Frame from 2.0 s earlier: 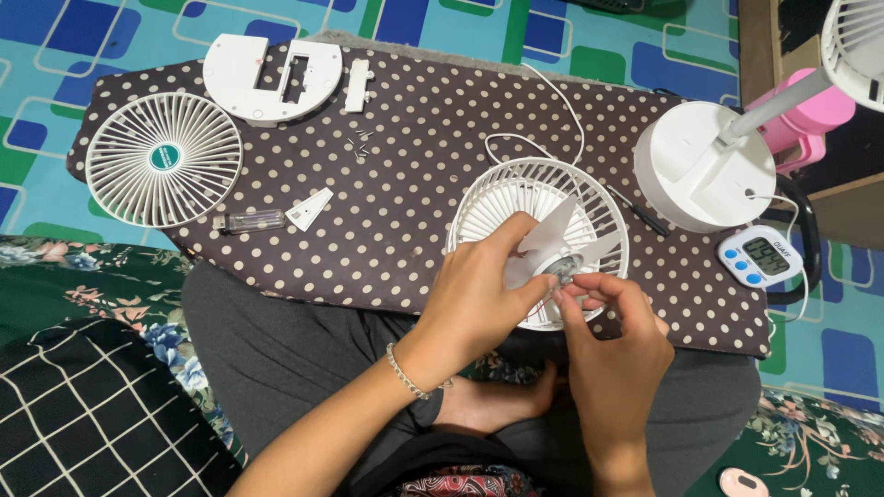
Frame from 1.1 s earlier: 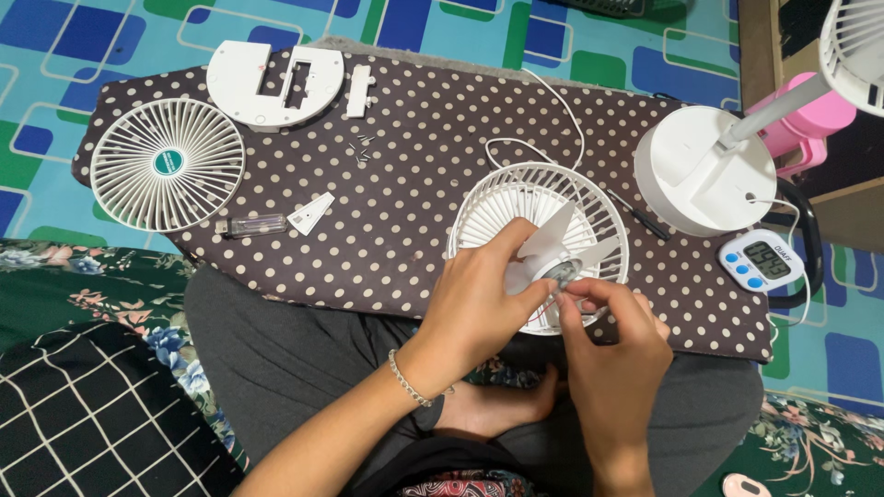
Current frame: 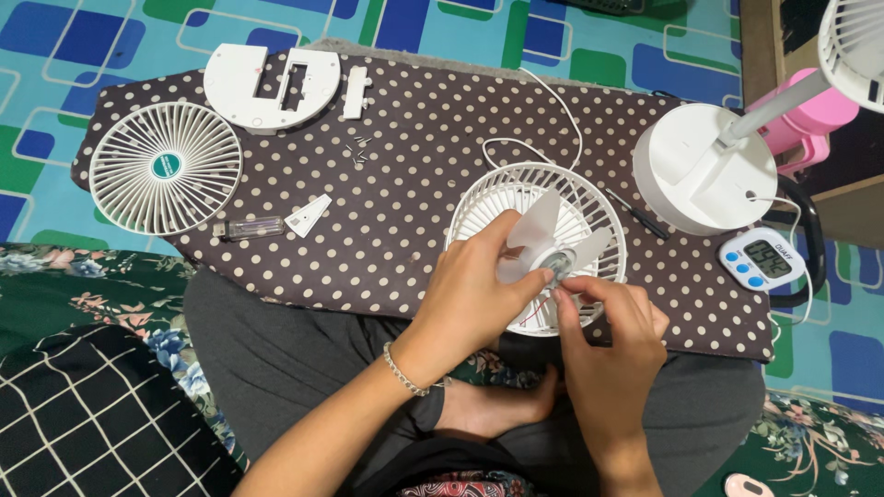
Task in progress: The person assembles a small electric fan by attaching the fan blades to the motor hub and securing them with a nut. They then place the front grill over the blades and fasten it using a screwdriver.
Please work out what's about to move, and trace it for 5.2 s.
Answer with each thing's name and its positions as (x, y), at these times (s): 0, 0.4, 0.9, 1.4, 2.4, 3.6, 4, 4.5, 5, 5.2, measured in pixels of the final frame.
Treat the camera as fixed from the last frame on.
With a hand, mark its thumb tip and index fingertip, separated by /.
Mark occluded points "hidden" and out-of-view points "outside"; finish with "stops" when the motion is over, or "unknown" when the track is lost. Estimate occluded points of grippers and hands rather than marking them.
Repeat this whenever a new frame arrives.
translucent fan blades with motor hub: (552, 257) (551, 256) (548, 254) (550, 262) (553, 232) stops
left hand: (549, 273)/(528, 231) (549, 272)/(526, 232) (539, 269)/(522, 223) (538, 270)/(510, 180) (532, 300)/(552, 277) (532, 297)/(546, 277) (528, 295)/(539, 279) (527, 294)/(542, 277) (529, 270)/(528, 257) (475, 207)/(486, 154)
right hand: (560, 295)/(571, 287) (554, 296)/(576, 286) (553, 297)/(577, 291) (559, 296)/(569, 283) (545, 299)/(581, 291) (532, 306)/(546, 300) (534, 307)/(550, 292) (532, 302)/(547, 296) (535, 290)/(545, 291) (540, 290)/(551, 288)

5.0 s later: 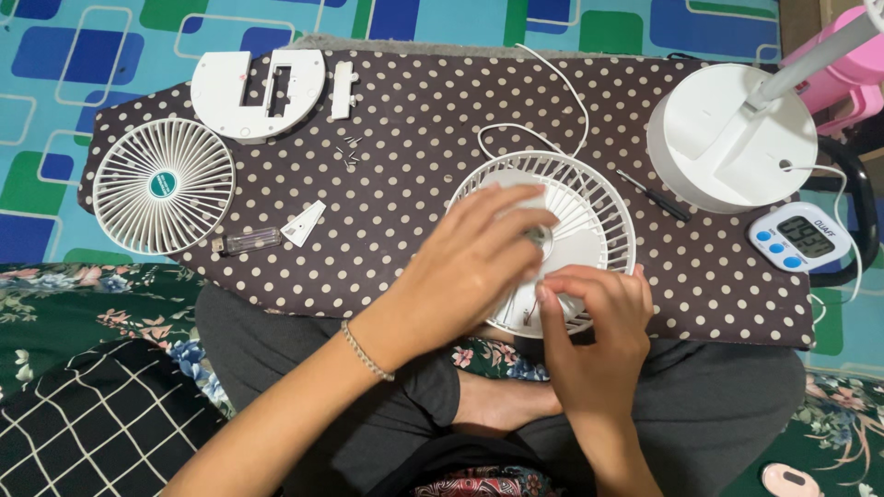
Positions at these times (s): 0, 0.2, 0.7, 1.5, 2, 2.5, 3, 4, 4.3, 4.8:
translucent fan blades with motor hub: (528, 239) (528, 239) (528, 239) (544, 257) (553, 249) (558, 249) (559, 246) (557, 251) stops
left hand: (530, 267)/(528, 253) (469, 203)/(474, 145) (459, 275)/(443, 214) (527, 294)/(538, 226) (532, 276)/(543, 242) (542, 270)/(551, 246) (541, 273)/(545, 255) (540, 274)/(534, 262) stops
right hand: (541, 286)/(551, 287) (547, 285)/(557, 284) (569, 282)/(576, 278) (564, 275)/(572, 267) (562, 274)/(569, 269) (569, 268)/(574, 263) (566, 265)/(569, 265) (560, 271)/(564, 266) stops

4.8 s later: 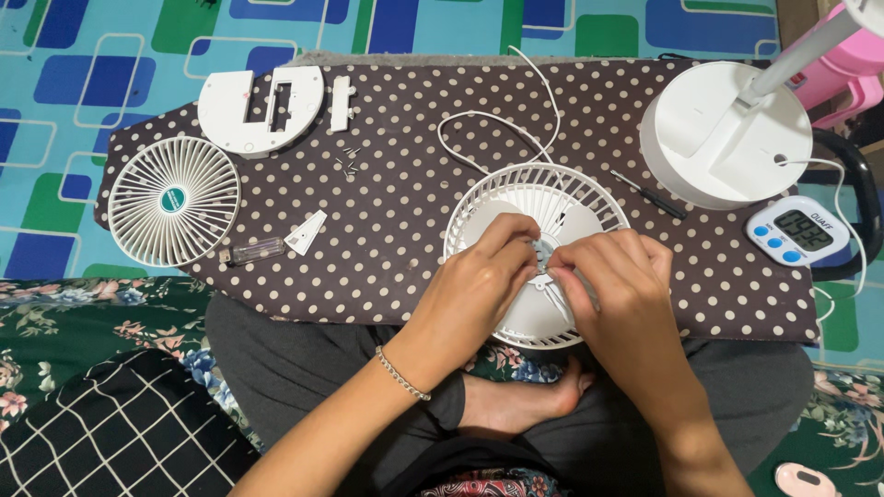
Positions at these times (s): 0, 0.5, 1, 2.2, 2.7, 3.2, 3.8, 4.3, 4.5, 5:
left hand: (534, 271)/(529, 260) (533, 283)/(545, 253) (538, 285)/(546, 262) (546, 262)/(549, 247) (544, 266)/(547, 252) (538, 282)/(548, 262) (549, 263)/(552, 252) (533, 261)/(557, 246) (539, 262)/(562, 244) (541, 270)/(551, 249)
right hand: (553, 272)/(559, 266) (555, 277)/(561, 266) (561, 284)/(566, 274) (560, 284)/(570, 285) (562, 289)/(571, 285) (564, 287)/(574, 283) (563, 281)/(566, 273) (674, 231)/(685, 218) (660, 220)/(665, 203) (667, 217)/(674, 200)

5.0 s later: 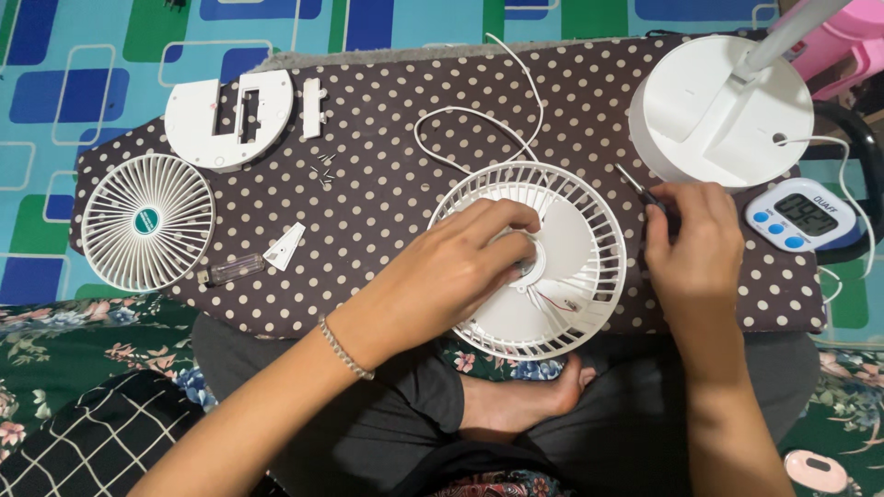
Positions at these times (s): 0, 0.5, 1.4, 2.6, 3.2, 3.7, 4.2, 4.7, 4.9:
left hand: (516, 278)/(524, 257) (509, 287)/(511, 265) (526, 301)/(520, 286) (504, 274)/(511, 243) (514, 284)/(520, 264) (515, 282)/(514, 267) (521, 283)/(513, 271) (522, 287)/(531, 257) (525, 295)/(530, 271)
right hand: (655, 209)/(661, 191) (569, 317)/(572, 291) (535, 303)/(543, 294) (539, 285)/(546, 283) (545, 294)/(549, 288) (544, 293)/(549, 289) (545, 292)/(551, 289) (547, 290)/(552, 286) (552, 295)/(556, 284)

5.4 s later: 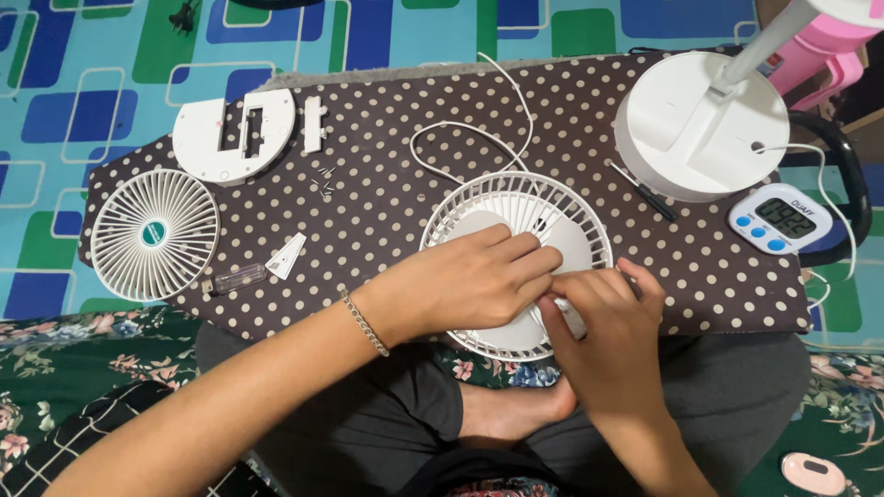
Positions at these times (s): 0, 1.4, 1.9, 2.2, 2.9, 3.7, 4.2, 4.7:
translucent fan blades with motor hub: (522, 268) (519, 271) (518, 265) (517, 263) (514, 265) (504, 261) stops
white rear fan grill with cord: (517, 265) (517, 267) (516, 263) (516, 262) (515, 262) (502, 259) stops
left hand: (516, 296)/(528, 276) (496, 290)/(501, 277) (495, 297)/(506, 279) (494, 293)/(506, 278) (496, 284)/(501, 272) (494, 273)/(499, 251) (498, 274)/(494, 254) (504, 278)/(495, 257)
right hand: (545, 300)/(551, 292) (529, 295)/(537, 289) (524, 292)/(536, 284) (521, 289)/(534, 281) (527, 287)/(535, 281) (523, 271)/(525, 266) (526, 277)/(528, 270) (534, 278)/(529, 269)

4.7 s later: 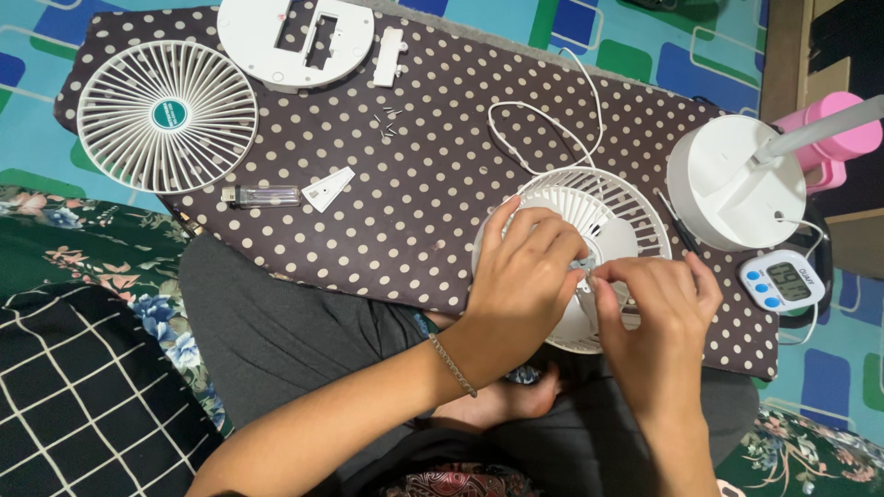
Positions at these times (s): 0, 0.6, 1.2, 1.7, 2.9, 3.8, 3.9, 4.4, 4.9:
translucent fan blades with motor hub: (580, 261) (581, 261) (576, 260) (574, 259) (577, 261) (584, 280) (587, 286) (618, 304) (612, 294)
white rear fan grill with cord: (575, 260) (575, 259) (570, 259) (568, 257) (575, 259) (584, 279) (588, 285) (625, 297) (584, 280)
left hand: (578, 278)/(580, 256) (580, 277)/(582, 255) (576, 278)/(582, 252) (580, 271)/(578, 240) (575, 277)/(569, 250) (543, 291)/(581, 229) (549, 288)/(586, 229) (596, 298)/(590, 224) (595, 291)/(567, 229)
right hand: (600, 286)/(603, 276) (602, 280)/(608, 270) (599, 274)/(605, 262) (597, 274)/(614, 260) (606, 294)/(618, 271) (570, 312)/(602, 251) (564, 313)/(596, 254) (588, 329)/(637, 279) (595, 332)/(653, 276)

